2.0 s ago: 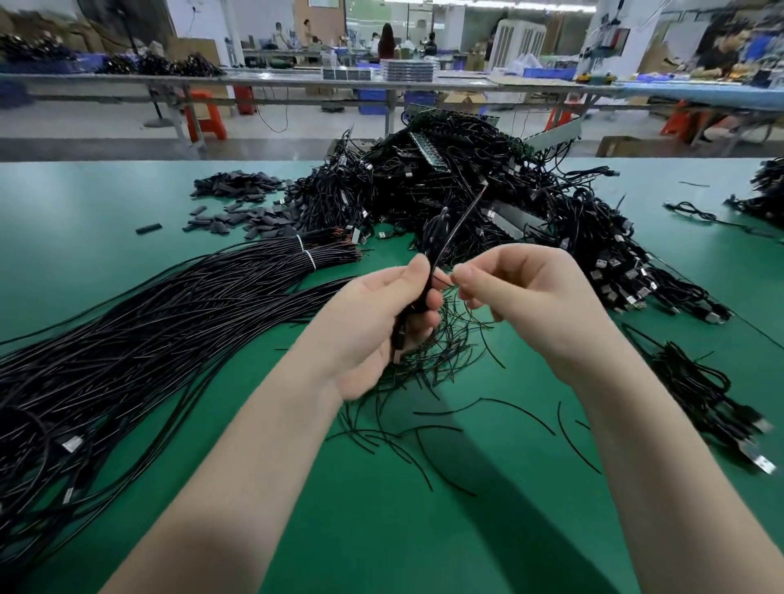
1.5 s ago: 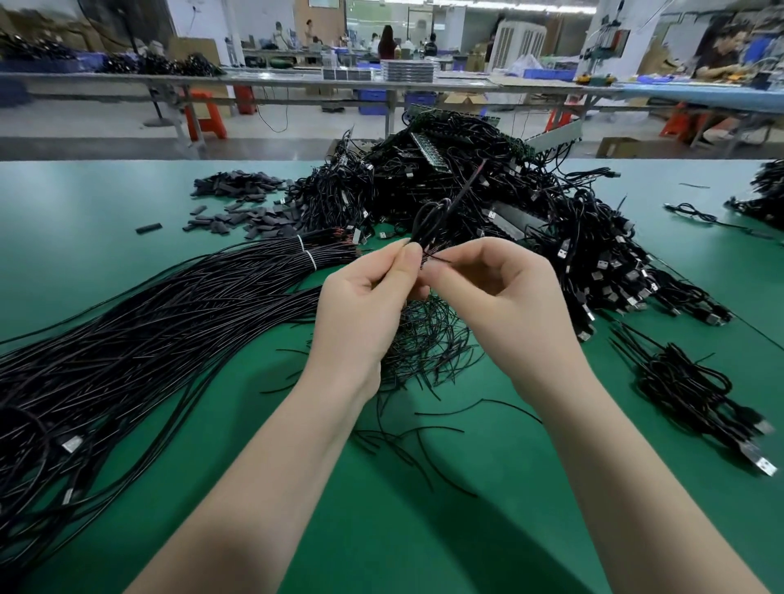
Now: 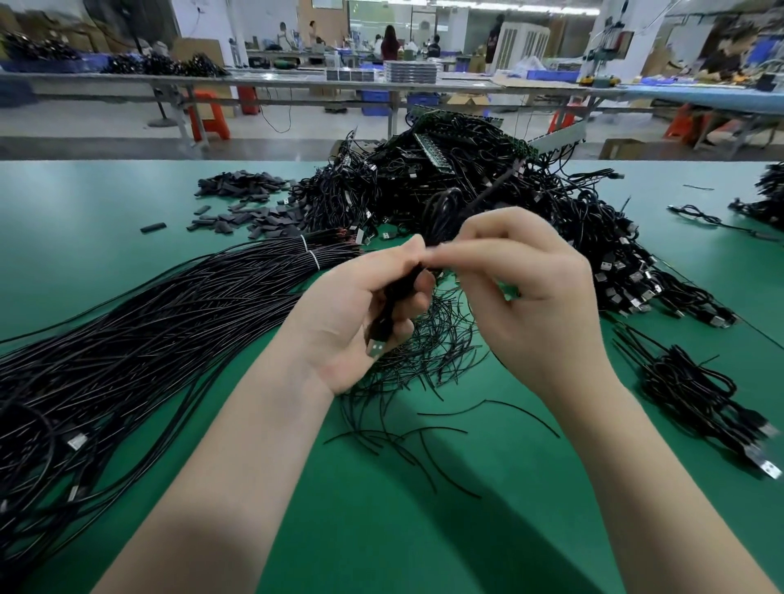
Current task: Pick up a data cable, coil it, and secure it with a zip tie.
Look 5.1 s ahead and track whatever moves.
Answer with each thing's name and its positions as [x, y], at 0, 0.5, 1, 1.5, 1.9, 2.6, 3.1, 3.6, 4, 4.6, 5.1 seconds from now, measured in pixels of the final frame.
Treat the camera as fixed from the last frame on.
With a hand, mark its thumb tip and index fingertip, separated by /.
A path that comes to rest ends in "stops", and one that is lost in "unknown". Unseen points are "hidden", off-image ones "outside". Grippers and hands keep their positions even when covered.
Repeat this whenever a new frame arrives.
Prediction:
black USB data cable: [416, 267] [435, 244] [436, 236] [432, 225] [437, 231] [449, 228] [441, 229] [420, 240] [427, 249] [415, 262] [418, 232]
thin black twist tie: [425, 258] [441, 254] [438, 254] [427, 247] [438, 250] [445, 252] [440, 249] [432, 245] [442, 255] [424, 256] [429, 243]
left hand: [430, 242]/[437, 266] [443, 236]/[460, 241] [429, 231]/[453, 247] [419, 225]/[439, 225] [426, 230]/[448, 240] [439, 232]/[452, 212] [436, 242]/[448, 237] [420, 246]/[425, 240] [427, 258]/[427, 244] [414, 234]/[422, 257] [424, 240]/[426, 228]
right hand: [460, 248]/[427, 240] [450, 250]/[436, 261] [461, 255]/[450, 258] [431, 249]/[420, 250] [466, 250]/[454, 246] [450, 253]/[440, 262] [436, 260]/[442, 261] [449, 238]/[430, 250] [437, 262]/[438, 256] [445, 278]/[430, 249] [428, 251]/[414, 250]

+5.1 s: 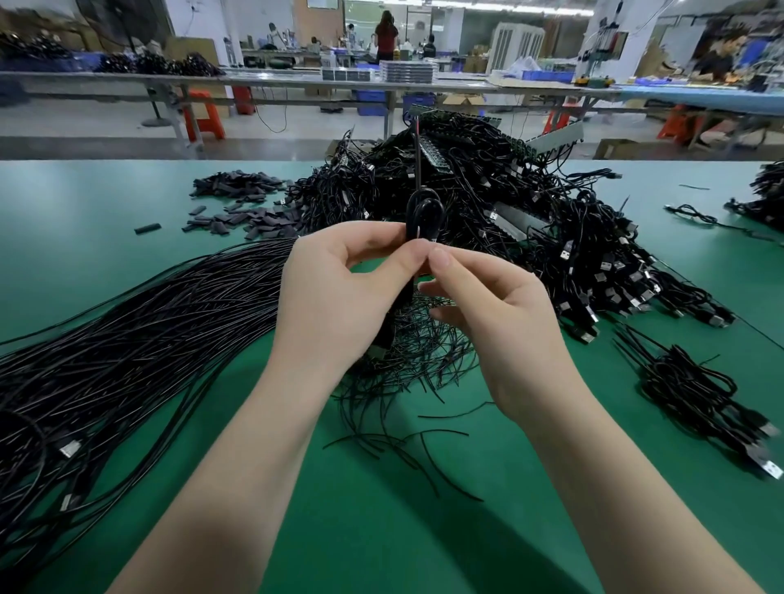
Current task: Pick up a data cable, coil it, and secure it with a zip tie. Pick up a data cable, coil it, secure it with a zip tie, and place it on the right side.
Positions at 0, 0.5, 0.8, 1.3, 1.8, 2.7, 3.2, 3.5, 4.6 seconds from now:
black USB data cable: [420, 233] [443, 249] [433, 308] [679, 374] hidden hidden hidden hidden hidden
black USB data cable: hidden hidden hidden hidden hidden [200, 255] [249, 242] [184, 197] [430, 332]
left hand: [426, 241]/[428, 228] [420, 271]/[441, 254] [424, 313]/[451, 303] [357, 333]/[372, 307] [317, 367]/[333, 343] [188, 260]/[186, 263] [240, 254]/[239, 237] [126, 288]/[139, 286] [359, 185]/[403, 209]
right hand: [431, 252]/[416, 251] [426, 269]/[424, 252] [428, 296]/[417, 323] [715, 365]/[715, 356] [593, 328]/[609, 307] [451, 371]/[442, 362] [250, 250]/[254, 226] [248, 79]/[260, 75] [413, 281]/[400, 282]

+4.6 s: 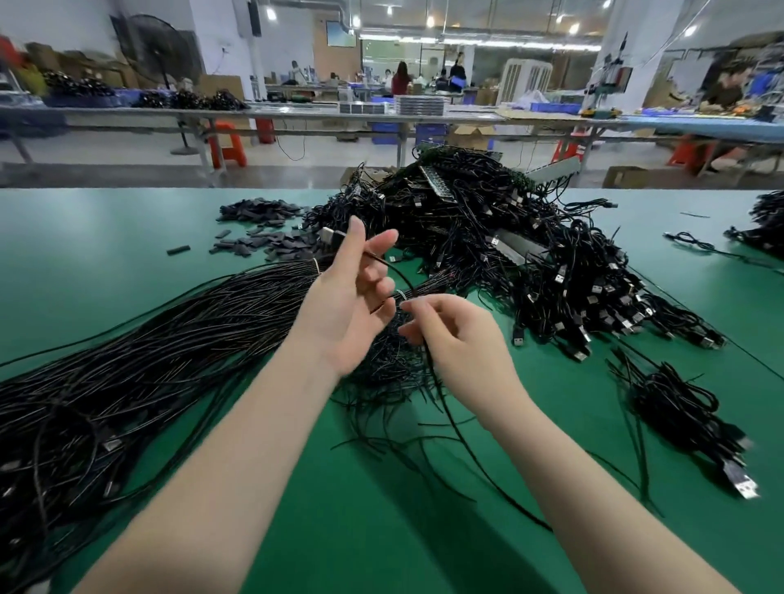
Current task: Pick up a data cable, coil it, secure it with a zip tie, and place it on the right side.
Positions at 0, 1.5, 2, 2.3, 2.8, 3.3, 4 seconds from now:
black USB data cable: [425, 343] [456, 272] [411, 305] [435, 346] [412, 350] [400, 280] [429, 308]
left hand: [366, 218]/[402, 237] [420, 273]/[458, 315] unknown
right hand: [412, 299]/[400, 299] [480, 288]/[453, 313] [421, 362]/[413, 402] [481, 278]/[492, 334] [447, 324]/[478, 365] [417, 316]/[422, 364] [400, 322]/[407, 307]

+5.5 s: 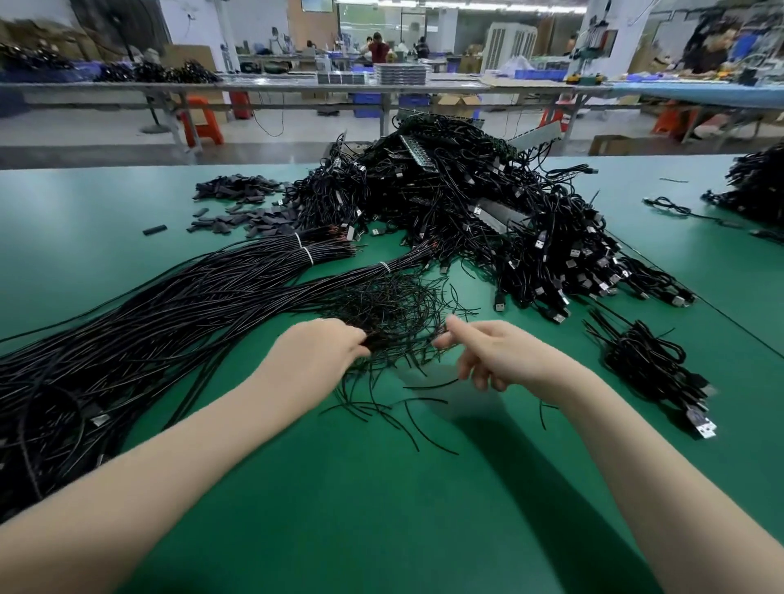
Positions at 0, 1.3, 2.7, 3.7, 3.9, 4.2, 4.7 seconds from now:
black USB data cable: [368, 339] [380, 349] [412, 358] [429, 358] [403, 338] [403, 344] [397, 337]
thin black twist tie: hidden [428, 385] [409, 347] [417, 355] [406, 350] [408, 356] [396, 351]
left hand: [373, 341]/[352, 349] [374, 344]/[381, 364] [406, 362]/[399, 349] [413, 360]/[426, 362] [394, 342]/[412, 340] [394, 345]/[405, 339] [387, 333]/[398, 329]
right hand: [440, 322]/[433, 351] [441, 375]/[444, 377] [419, 330]/[401, 334] [417, 350]/[417, 358] [408, 336]/[406, 352] [415, 348]/[410, 359] [397, 347]/[399, 343]

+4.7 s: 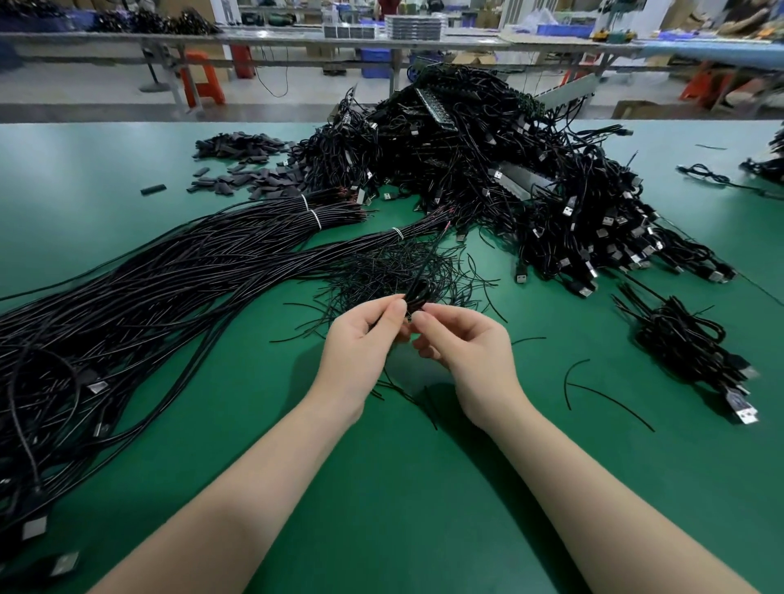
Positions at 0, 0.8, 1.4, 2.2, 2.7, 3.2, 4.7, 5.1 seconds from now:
black USB data cable: [410, 306] [399, 318] [411, 326] [397, 336] [400, 326] [403, 323] [403, 330] [401, 335]
thin black twist tie: [409, 321] [406, 315] [420, 311] [416, 325] [420, 307] [413, 305] [413, 325] [411, 318]
left hand: [400, 301]/[412, 297] [401, 297]/[415, 296] [423, 314]/[422, 303] [420, 317]/[422, 326] [408, 305]/[423, 305] [410, 308]/[427, 306] [405, 329]/[400, 313] [411, 321]/[411, 326]
right hand: [411, 317]/[413, 312] [407, 311]/[416, 304] [416, 310]/[421, 314] [428, 323]/[425, 324] [427, 294]/[428, 311] [410, 299]/[411, 323] [408, 328]/[409, 333] [435, 316]/[425, 315]

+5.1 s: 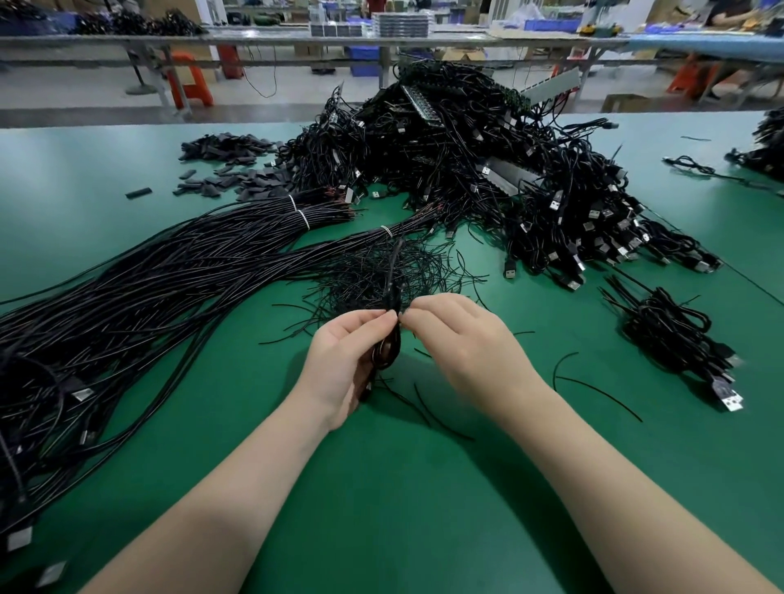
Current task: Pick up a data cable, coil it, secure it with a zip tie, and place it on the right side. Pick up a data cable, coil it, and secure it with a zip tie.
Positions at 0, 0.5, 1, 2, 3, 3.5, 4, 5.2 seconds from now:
black USB data cable: [390, 333] [389, 324] [388, 323] [393, 330] [639, 304] hidden hidden hidden
black USB data cable: hidden hidden hidden hidden hidden hidden [253, 259] [176, 193]
left hand: [399, 319]/[399, 323] [388, 319]/[386, 306] [394, 306]/[396, 302] [402, 309]/[424, 323] [296, 290]/[305, 268] [318, 305]/[335, 299] [323, 308]/[316, 319] [315, 305]/[338, 294]
right hand: [424, 313]/[413, 312] [394, 313]/[399, 326] [403, 306]/[403, 306] [400, 329]/[404, 312] [643, 292]/[673, 284] [311, 245]/[292, 243] [278, 258]/[274, 255] [279, 131]/[275, 126]

